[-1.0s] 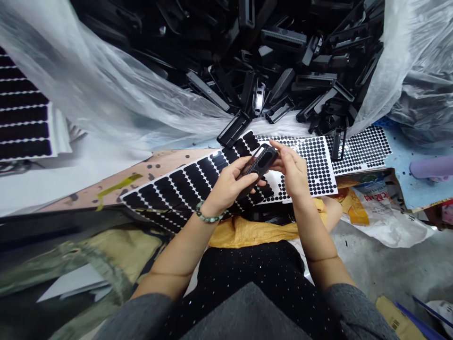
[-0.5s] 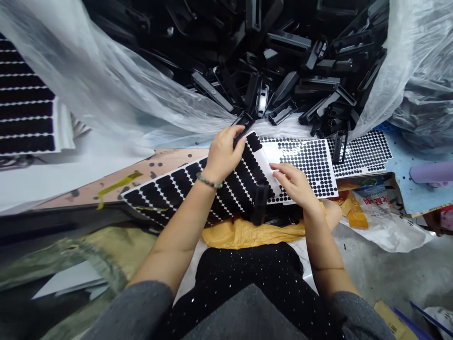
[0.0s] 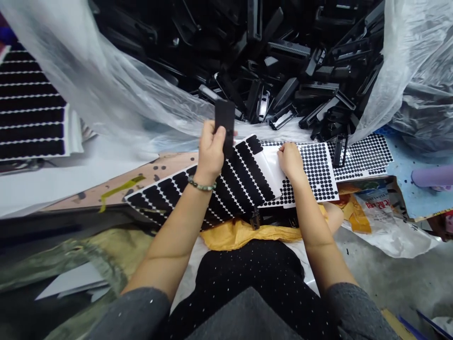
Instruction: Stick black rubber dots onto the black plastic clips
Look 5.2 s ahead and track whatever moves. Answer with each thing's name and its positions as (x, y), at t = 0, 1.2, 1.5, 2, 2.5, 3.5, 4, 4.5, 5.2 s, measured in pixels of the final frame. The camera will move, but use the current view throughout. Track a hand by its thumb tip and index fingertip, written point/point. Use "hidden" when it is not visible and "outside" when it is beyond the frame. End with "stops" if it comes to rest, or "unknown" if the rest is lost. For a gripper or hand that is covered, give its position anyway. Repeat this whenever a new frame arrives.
black plastic clip: hidden (247, 156) (244, 143) (243, 160) (243, 162) (258, 166) (262, 225) stops
black plastic clip: (283, 117) (283, 117) (283, 117) (283, 117) (283, 117) (283, 117) (283, 117) (291, 117) (247, 174)
right hand: (280, 152)/(278, 152) (254, 156)/(264, 153) (256, 154)/(257, 157) (268, 156)/(273, 166) (265, 159)/(271, 168) (277, 160)/(281, 141) (286, 152)/(281, 148) (286, 125)/(280, 127) (282, 166)/(281, 167)

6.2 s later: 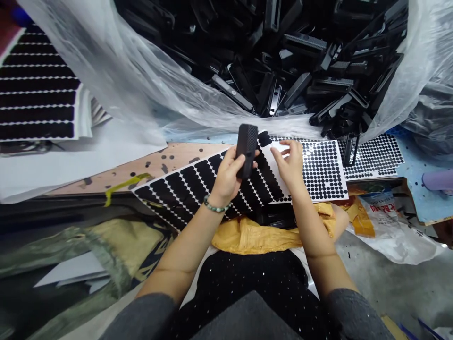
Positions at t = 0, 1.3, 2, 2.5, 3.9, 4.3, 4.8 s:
black plastic clip: (246, 150) (250, 158) (255, 158) (256, 159) (271, 168) (273, 168) (285, 173)
left hand: (250, 153)/(250, 147) (262, 170)/(246, 151) (268, 171)/(250, 152) (268, 172)/(250, 155) (272, 172)/(269, 171) (275, 174)/(266, 172) (281, 181)/(278, 177)
right hand: (266, 150)/(274, 146) (274, 157)/(277, 163) (280, 157)/(281, 165) (276, 157)/(279, 158) (280, 167)/(274, 170) (275, 166)/(291, 146) (290, 169)/(284, 163)

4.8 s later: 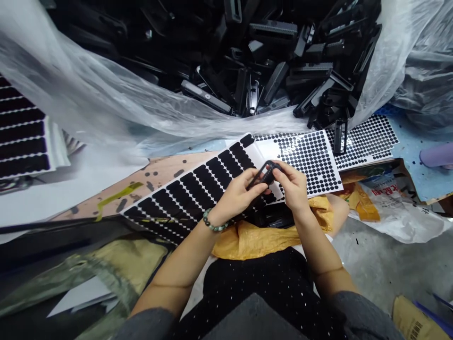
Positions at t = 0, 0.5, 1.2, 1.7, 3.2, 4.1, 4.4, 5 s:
black plastic clip: (253, 96) (253, 89) (230, 115) (243, 127) (243, 147) (246, 161) (248, 163) (253, 219)
left hand: (266, 183)/(264, 180) (257, 111)/(258, 99) (223, 111)/(224, 121) (240, 124)/(238, 130) (241, 149)/(237, 147) (255, 171)/(244, 159) (256, 172)/(244, 163) (264, 140)/(267, 137)
right hand: (273, 169)/(268, 164) (288, 164)/(286, 166) (268, 144)/(272, 146) (246, 128)/(250, 134) (268, 146)/(273, 154) (261, 150)/(266, 155) (254, 155)/(271, 128) (287, 160)/(282, 159)

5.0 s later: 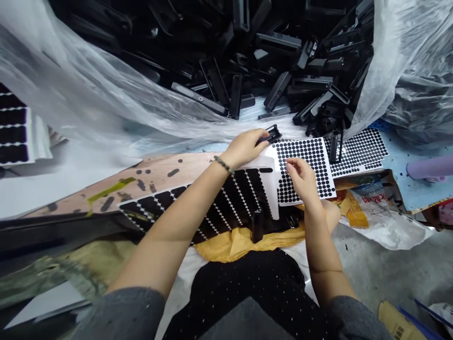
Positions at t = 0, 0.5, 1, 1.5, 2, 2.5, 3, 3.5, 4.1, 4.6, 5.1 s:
black plastic clip: (258, 227) (258, 227) (258, 227) (258, 227) (258, 227) (258, 227) (258, 227) (258, 227) (229, 233) (232, 232) (283, 241)
black plastic clip: (268, 136) (241, 131) (251, 149) (253, 152) (251, 160) (238, 164) (242, 170) (236, 174) (205, 178) (224, 219) (267, 229)
sheet of black oblong rubber pads: (205, 206) (205, 206) (205, 206) (205, 206) (205, 206) (205, 206) (205, 206) (205, 206) (205, 206) (205, 206) (216, 217)
left hand: (264, 143)/(267, 140) (242, 134)/(241, 134) (251, 157)/(250, 152) (250, 162)/(251, 154) (254, 162)/(252, 159) (250, 176)/(237, 152) (256, 182)/(236, 162) (254, 180)/(232, 167) (200, 180)/(212, 162) (230, 219)/(241, 206) (251, 194)/(253, 176)
right hand: (286, 165)/(280, 163) (278, 154)/(279, 154) (255, 155)/(258, 159) (257, 159)/(272, 156) (269, 166)/(268, 166) (270, 165)/(274, 169) (262, 168)/(265, 175) (260, 167)/(285, 136) (234, 233)/(231, 219) (245, 231)/(239, 224) (294, 237)/(287, 234)

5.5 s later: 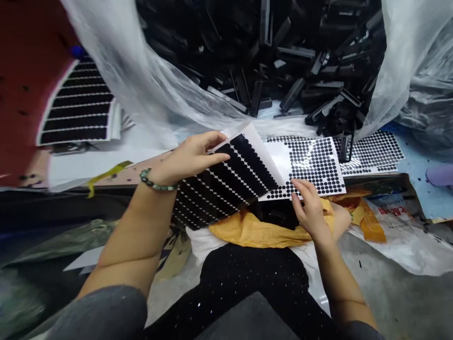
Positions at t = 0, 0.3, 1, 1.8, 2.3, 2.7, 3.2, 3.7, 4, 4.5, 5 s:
black plastic clip: (256, 97) (256, 97) (256, 97) (260, 153) (263, 160) (264, 164) (264, 164) (266, 163) (267, 165) (259, 159) (264, 159)
sheet of black oblong rubber pads: (219, 181) (204, 182) (193, 151) (210, 154) stops
white sheet of black rubber dots: (300, 168) (300, 168) (300, 168) (300, 168) (300, 168) (300, 168) (300, 168) (300, 168) (300, 168) (297, 163) (296, 159)
left hand: (232, 157)/(231, 147) (218, 157)/(214, 136) (223, 99)/(224, 86) (261, 151)/(263, 146) (263, 156)/(267, 154) (265, 160)/(271, 158) (266, 160)/(271, 159) (270, 164)/(271, 159) (270, 166)/(270, 161) (262, 159)/(261, 155) (265, 159)/(265, 155)
right hand: (291, 193)/(284, 178) (242, 178)/(245, 159) (243, 158)/(246, 159) (276, 159)/(277, 155) (279, 158)/(281, 162) (273, 155)/(276, 160) (274, 156)/(276, 161) (277, 155)/(284, 144) (269, 161)/(277, 147) (282, 163)/(279, 156) (286, 170)/(284, 170)

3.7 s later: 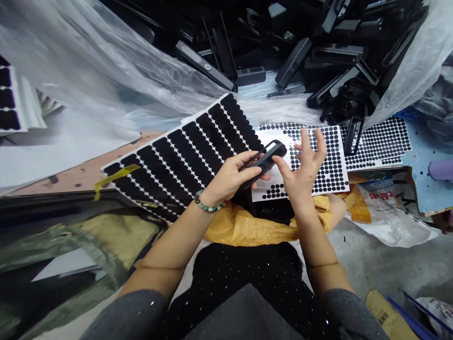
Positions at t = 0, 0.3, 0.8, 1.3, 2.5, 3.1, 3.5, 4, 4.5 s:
black plastic clip: (262, 164) (263, 166) (252, 155) (258, 156) (271, 179) hidden hidden hidden hidden
black plastic clip: hidden hidden hidden hidden hidden (326, 93) (299, 98) (285, 84) (260, 121)
white sheet of black rubber dots: (299, 162) (299, 162) (298, 157) (296, 152) (298, 155) stops
left hand: (267, 168)/(268, 157) (267, 171)/(267, 160) (257, 157)/(254, 149) (260, 157)/(260, 151) (267, 185)/(277, 174) (277, 150)/(283, 143) (291, 93)/(300, 86) (279, 100)/(293, 86) (263, 111)/(270, 107)
right hand: (276, 154)/(284, 139) (265, 162)/(275, 141) (280, 158)/(276, 148) (284, 165)/(282, 166) (316, 130)/(324, 130) (314, 105)/(345, 69) (273, 122)/(269, 103) (359, 141)/(359, 134) (284, 162)/(284, 165)

